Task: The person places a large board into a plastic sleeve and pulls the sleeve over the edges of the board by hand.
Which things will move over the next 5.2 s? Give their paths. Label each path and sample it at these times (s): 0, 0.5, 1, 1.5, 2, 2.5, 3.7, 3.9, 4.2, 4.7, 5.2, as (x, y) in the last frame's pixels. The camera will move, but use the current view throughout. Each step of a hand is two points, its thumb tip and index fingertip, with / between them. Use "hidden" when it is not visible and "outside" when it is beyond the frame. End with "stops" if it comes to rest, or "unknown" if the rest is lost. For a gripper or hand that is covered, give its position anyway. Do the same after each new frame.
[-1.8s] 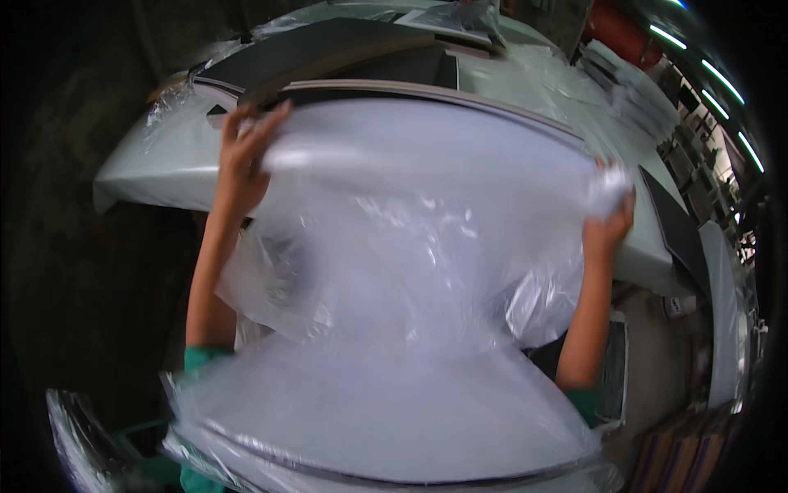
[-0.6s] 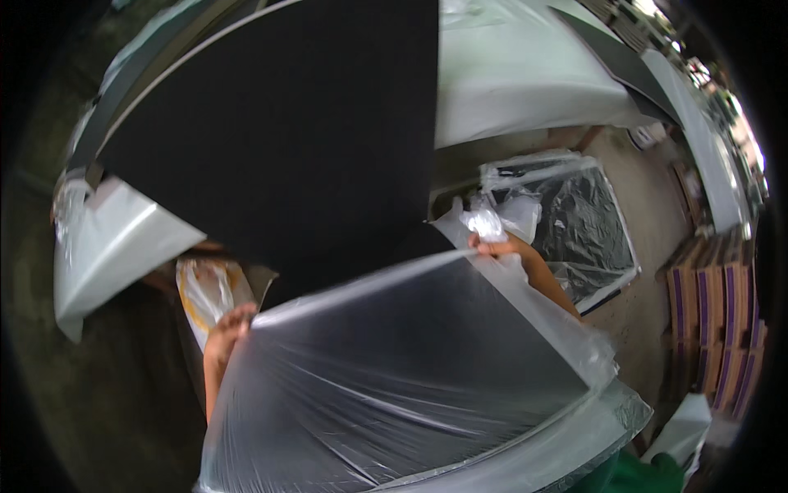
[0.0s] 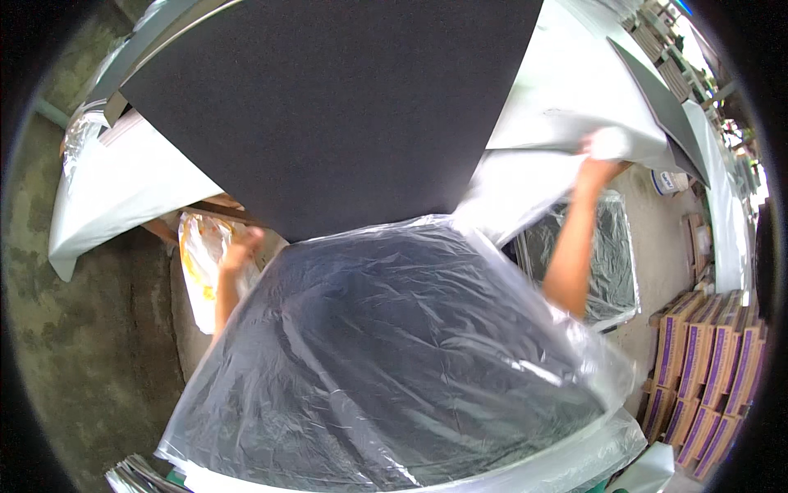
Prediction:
bunch of clear plastic sleeves: (603, 145) (388, 163) (413, 108) (390, 120) (391, 115) (386, 124) (573, 100) (522, 141) (545, 95) (531, 94) (577, 153)
clear plastic sleeve: hidden hidden (338, 167) (337, 193) (344, 207) (348, 216) (414, 215) (341, 160) (380, 170) (292, 172) (340, 182)
left hand: (258, 234)/(261, 236) (312, 161)/(325, 170) (306, 164)/(322, 168) (327, 171)/(315, 189) (305, 178)/(307, 182) (311, 171)/(317, 179) (276, 265)/(283, 257) (169, 187)/(203, 172) (214, 288)/(238, 236) (193, 245)/(193, 203) (179, 217)/(167, 222)
right hand: (561, 131)/(563, 126) (411, 108)/(339, 111) (376, 119)/(373, 121) (362, 141)/(353, 119) (346, 146)/(350, 127) (348, 154)/(348, 136) (558, 97)/(539, 93) (556, 139)/(523, 142) (551, 110)/(530, 95) (510, 107)/(512, 79) (570, 147)/(583, 116)

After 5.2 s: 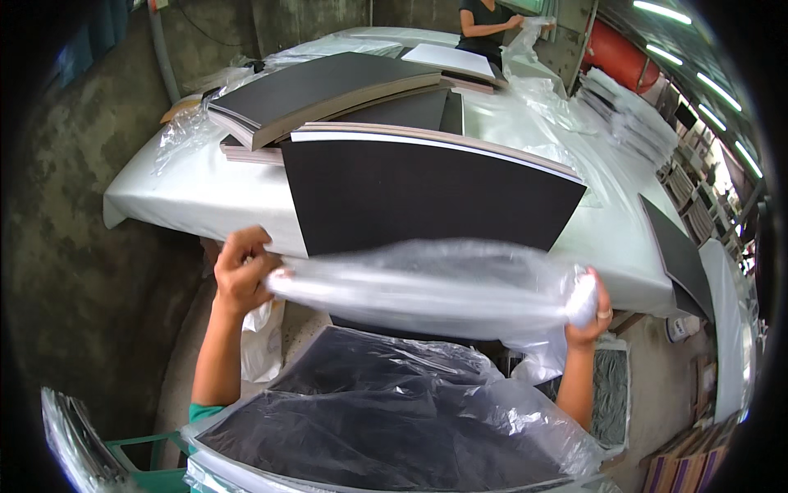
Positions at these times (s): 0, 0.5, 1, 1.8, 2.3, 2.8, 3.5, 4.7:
black and white board: (425, 216) (416, 265) (459, 291) (399, 401) (404, 430) stops
bunch of clear plastic sleeves: (581, 298) (579, 306) (619, 273) (533, 302) (462, 217) (458, 257) (449, 290) (457, 286)
clear plastic sleeve: (425, 290) (424, 285) (465, 274) (405, 403) (404, 430) stops
left hand: (287, 262)/(276, 260) (262, 252)/(274, 246) (267, 221)/(290, 220) (320, 326)/(322, 322) (429, 295)/(429, 298) (424, 285)/(425, 273) (412, 281)/(411, 281) (414, 286)/(410, 286)
right hand: (577, 294)/(590, 271) (574, 281)/(593, 280) (595, 284)/(597, 273) (527, 292)/(524, 291) (463, 260)/(446, 214) (452, 249)/(451, 240) (438, 275)/(432, 270) (443, 275)/(438, 267)

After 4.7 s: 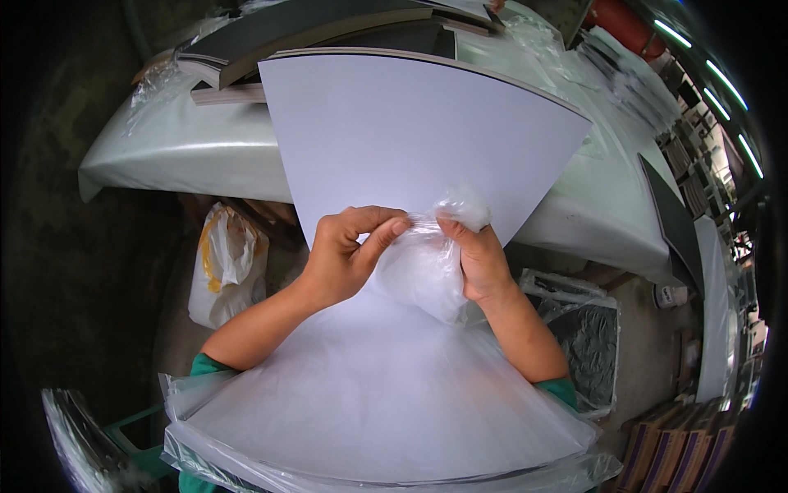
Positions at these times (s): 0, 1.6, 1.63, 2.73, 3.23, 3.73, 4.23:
black and white board: (412, 154) (412, 154) (412, 154) (411, 207) (384, 338) (385, 379) (385, 379)
bunch of clear plastic sleeves: (453, 228) (546, 274) (563, 265) (544, 282) (528, 268) (449, 200) (462, 208)
clear plastic sleeve: (419, 265) (396, 254) (402, 255) (410, 219) (384, 337) (385, 375) (385, 375)
left hand: (405, 226)/(400, 227) (261, 158)/(285, 147) (272, 169)/(296, 157) (270, 190)/(284, 183) (298, 263)/(298, 262) (390, 194)/(403, 203) (399, 220)/(395, 212)
right hand: (438, 214)/(432, 206) (549, 274)/(532, 260) (563, 267)/(546, 252) (575, 258)/(566, 246) (549, 249)/(549, 241) (445, 206)/(420, 192) (447, 207)/(440, 200)

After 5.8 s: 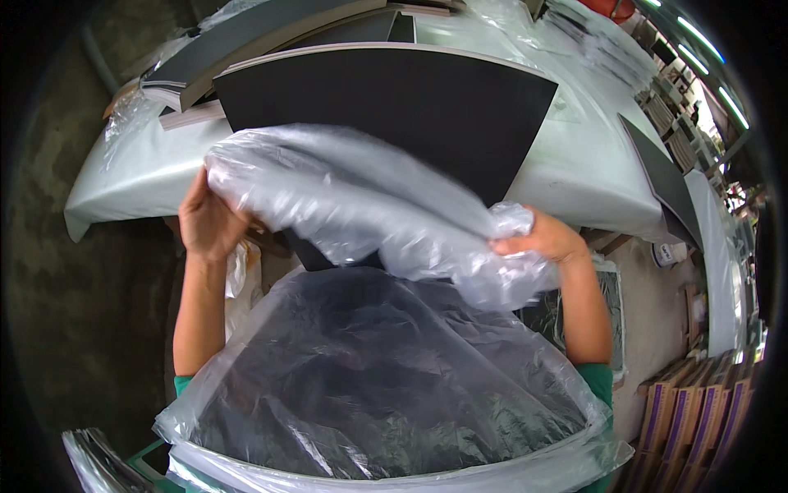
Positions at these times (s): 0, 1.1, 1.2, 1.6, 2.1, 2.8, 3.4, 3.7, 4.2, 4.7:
black and white board: (388, 129) (373, 181) (372, 210) (389, 163) (388, 249) (383, 387) stops
bunch of clear plastic sleeves: (510, 224) (570, 152) (585, 238) (494, 267) (475, 242) (413, 172) (418, 190) (417, 191) (447, 179) (565, 179)
clear plastic sleeve: (363, 203) (369, 143) (374, 224) (389, 169) (388, 249) (383, 387) stops
clear plastic sleeve: hidden hidden hidden hidden hidden hidden (393, 239) (389, 240) (398, 248) (415, 243)
left hand: (211, 163)/(243, 154) (199, 152)/(208, 107) (187, 218)/(193, 191) (262, 221)/(266, 216) (285, 267)/(283, 270) (394, 230)/(384, 223) (373, 214)/(374, 212) (366, 207)/(364, 215) (370, 214)/(376, 239) (245, 239)/(277, 234)
right hand: (500, 242)/(488, 228) (569, 136)/(580, 112) (585, 208)/(596, 191) (506, 236)/(502, 239) (490, 250)/(491, 249) (404, 166)/(386, 136) (399, 197)/(391, 184) (393, 204)/(387, 192) (427, 216)/(416, 202) (549, 206)/(536, 190)

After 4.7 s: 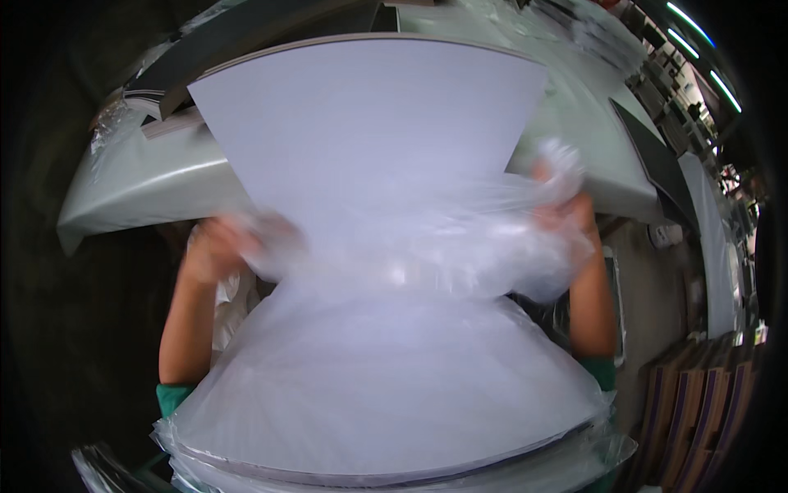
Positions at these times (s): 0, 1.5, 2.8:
black and white board: (369, 142) (363, 217) (368, 318)
bunch of clear plastic sleeves: (558, 170) (640, 194) (482, 132)
clear plastic sleeve: (406, 240) (378, 224) (368, 318)
left hand: (235, 244)/(267, 237) (223, 194)/(235, 184) (347, 217)/(360, 166)
right hand: (543, 198)/(529, 182) (605, 178)/(598, 174) (477, 70)/(428, 54)

